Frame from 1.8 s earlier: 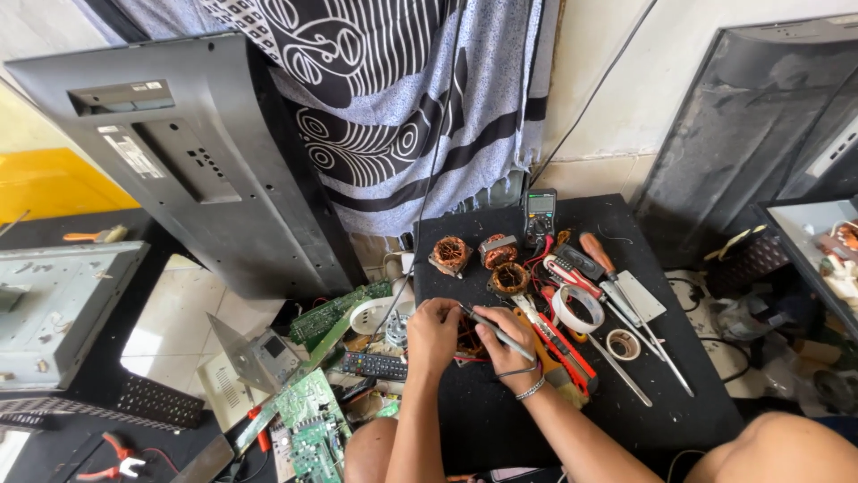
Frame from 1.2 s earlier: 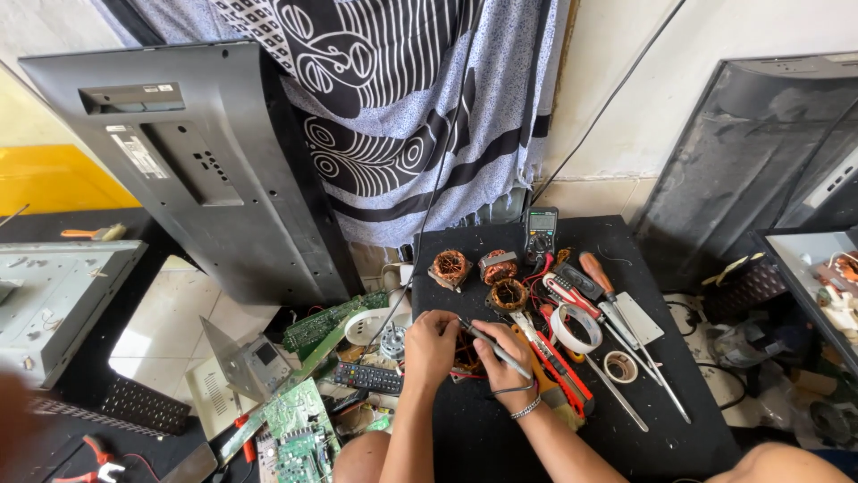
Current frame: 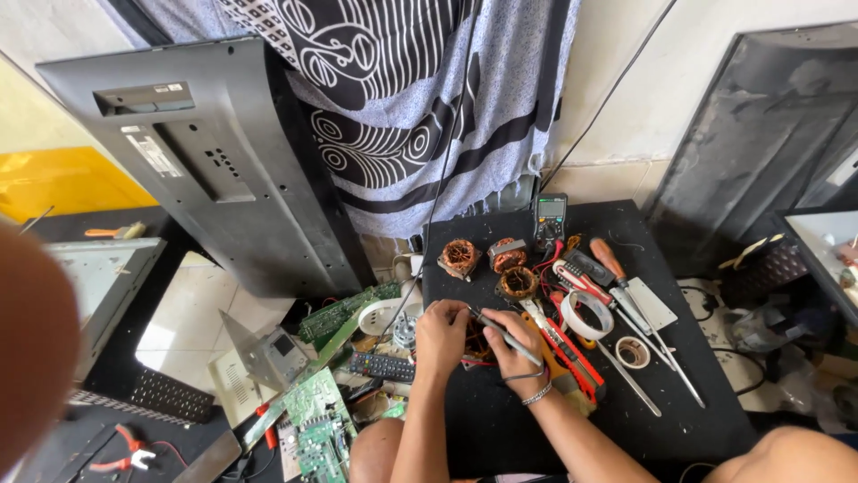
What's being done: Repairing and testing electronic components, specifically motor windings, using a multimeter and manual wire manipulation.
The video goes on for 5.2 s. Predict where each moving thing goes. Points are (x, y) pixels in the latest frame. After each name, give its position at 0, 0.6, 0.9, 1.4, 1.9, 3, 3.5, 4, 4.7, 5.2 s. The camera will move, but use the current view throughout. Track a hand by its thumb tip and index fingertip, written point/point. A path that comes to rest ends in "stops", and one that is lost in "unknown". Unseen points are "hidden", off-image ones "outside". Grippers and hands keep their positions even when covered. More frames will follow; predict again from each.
grey test probe with black lead: (512, 341) (510, 337) (511, 336) (477, 341) (499, 319) (508, 335) (506, 336) (520, 327) (510, 337) (522, 314)
grey test probe with red lead: hidden hidden hidden hidden hidden (453, 337) (453, 336) (471, 316) hidden hidden
left hand: (466, 315)/(466, 312) (464, 312)/(464, 309) (459, 310)/(461, 308) (441, 299)/(441, 300) (457, 305)/(459, 302) unknown
right hand: (487, 327)/(483, 314) (483, 325)/(485, 310) (486, 323)/(487, 305) (448, 353)/(476, 303) (475, 310)/(479, 287) (484, 315)/(488, 315) (480, 317)/(477, 318) (492, 312)/(488, 297) (485, 314)/(476, 307) (528, 303)/(502, 280)

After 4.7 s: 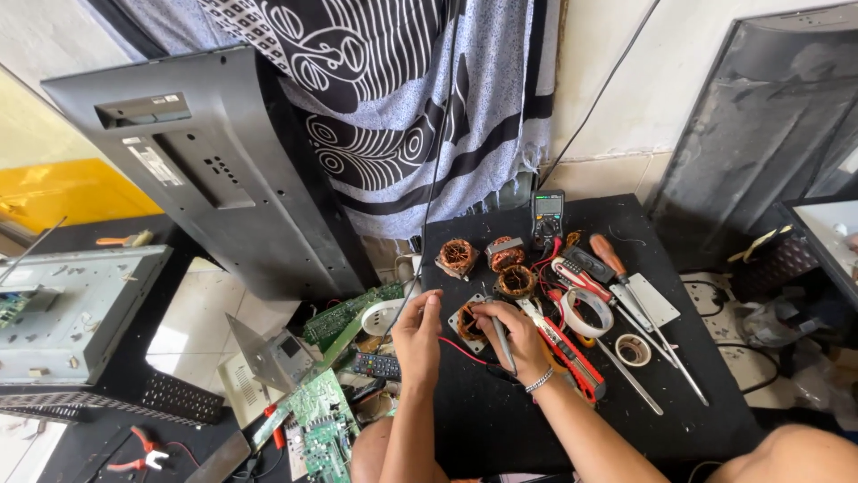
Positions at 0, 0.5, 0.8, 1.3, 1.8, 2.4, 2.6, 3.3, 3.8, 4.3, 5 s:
grey test probe with black lead: (503, 338) (515, 315) (482, 371) (503, 403) stops
left hand: (434, 301)/(439, 291) (436, 296)/(440, 294) (434, 293)/(437, 289) (454, 299)/(455, 297) (444, 320)/(443, 320) (504, 338)/(470, 299) (506, 338)/(471, 301) (478, 319)/(485, 308) (483, 321)/(479, 316) (491, 320)/(487, 317) (476, 310)/(480, 308)
right hand: (478, 316)/(469, 309) (522, 304)/(495, 282) (496, 340)/(465, 351) (471, 312)/(462, 298) (518, 263)/(508, 270) (513, 284)/(500, 293) (503, 305)/(490, 314) (505, 313)/(493, 297) (508, 307)/(490, 301) (508, 309)/(491, 301) (519, 296)/(502, 291)

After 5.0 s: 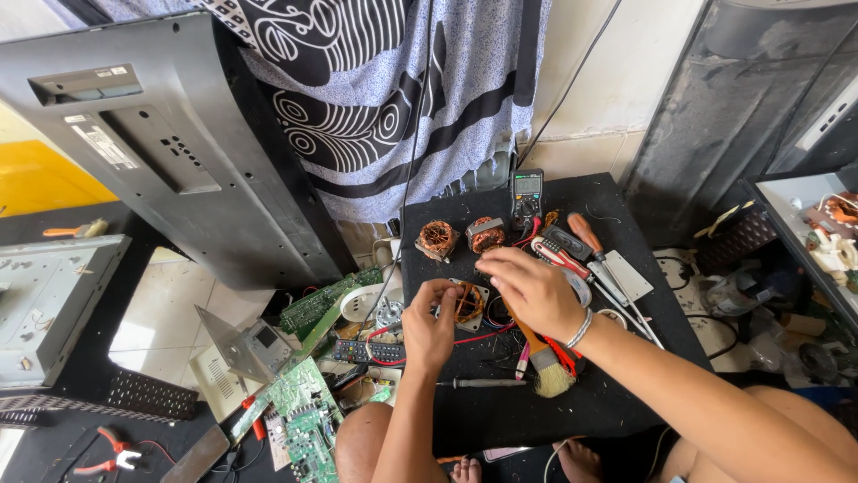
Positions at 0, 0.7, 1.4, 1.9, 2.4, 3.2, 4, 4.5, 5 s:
right hand: (498, 276)/(481, 272) (487, 276)/(482, 274) (471, 296)/(464, 297) (483, 289)/(477, 290) (476, 309)/(473, 311) (473, 327)/(477, 311) (472, 308)/(472, 311) (478, 295)/(475, 299) (470, 288)/(474, 286)

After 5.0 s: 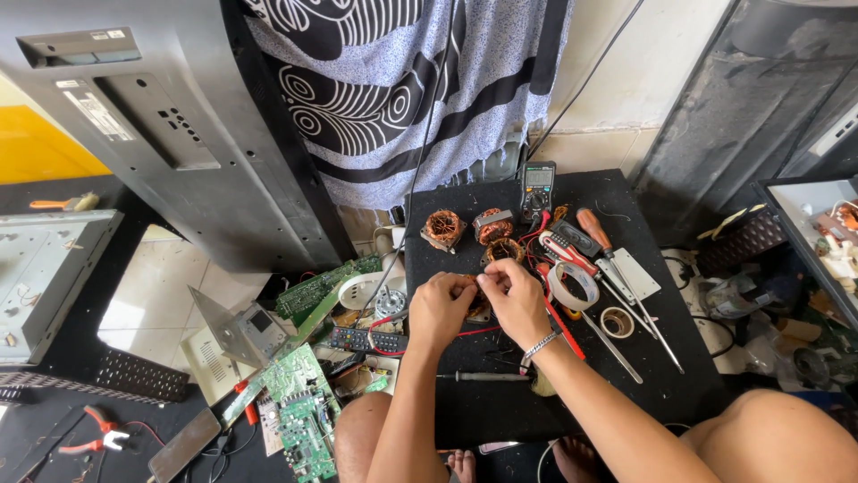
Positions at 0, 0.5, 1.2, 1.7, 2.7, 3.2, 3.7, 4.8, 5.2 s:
left hand: (474, 293)/(471, 289) (469, 293)/(467, 294) (476, 311)/(464, 287) (479, 303)/(466, 290) (475, 290)/(468, 283) (472, 280)/(472, 280) (471, 282)/(472, 278) (477, 293)/(472, 293) (459, 298)/(453, 295)
right hand: (476, 280)/(480, 278) (484, 283)/(487, 282) (477, 277)/(470, 274) (486, 271)/(476, 269) (492, 244)/(483, 243) (520, 243)/(510, 245) (493, 277)/(488, 275) stops

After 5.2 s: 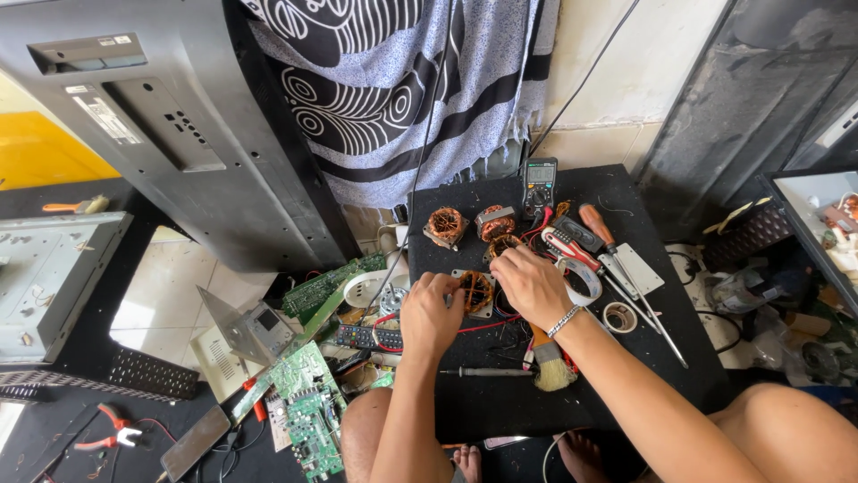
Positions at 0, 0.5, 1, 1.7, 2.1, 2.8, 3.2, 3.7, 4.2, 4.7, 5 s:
left hand: (462, 294)/(456, 291) (459, 300)/(460, 299) (461, 300)/(464, 303) (464, 303)/(468, 304) (462, 307)/(469, 302) (461, 302)/(467, 302) (461, 300)/(465, 303) (453, 290)/(455, 295) (456, 281)/(461, 286) stops
right hand: (496, 270)/(497, 271) (486, 281)/(489, 282) (480, 287)/(484, 286) (481, 287)/(484, 287) (481, 282)/(488, 287) (479, 280)/(488, 286) (479, 281)/(487, 286) (478, 285)/(482, 283) (476, 284)/(477, 280) (478, 283)/(468, 280) (475, 284)/(466, 280)

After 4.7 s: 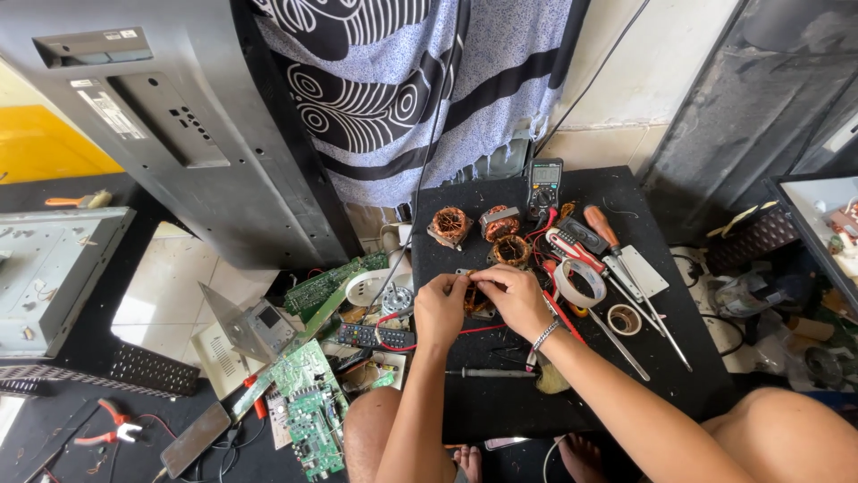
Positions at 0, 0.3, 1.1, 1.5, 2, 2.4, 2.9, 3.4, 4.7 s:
left hand: (462, 282)/(466, 286) (463, 282)/(466, 284) (460, 287)/(462, 285) (463, 294)/(467, 287) (471, 296)/(470, 292) (468, 295)/(472, 291) (479, 288)/(477, 283) (464, 274)/(468, 266) (475, 295)/(473, 292)
right hand: (479, 284)/(469, 281) (475, 285)/(467, 280) (483, 281)/(479, 279) (482, 270)/(478, 271) (450, 245)/(449, 245) (468, 244)/(467, 242) (497, 235)/(492, 233) (551, 287)/(541, 288) outside

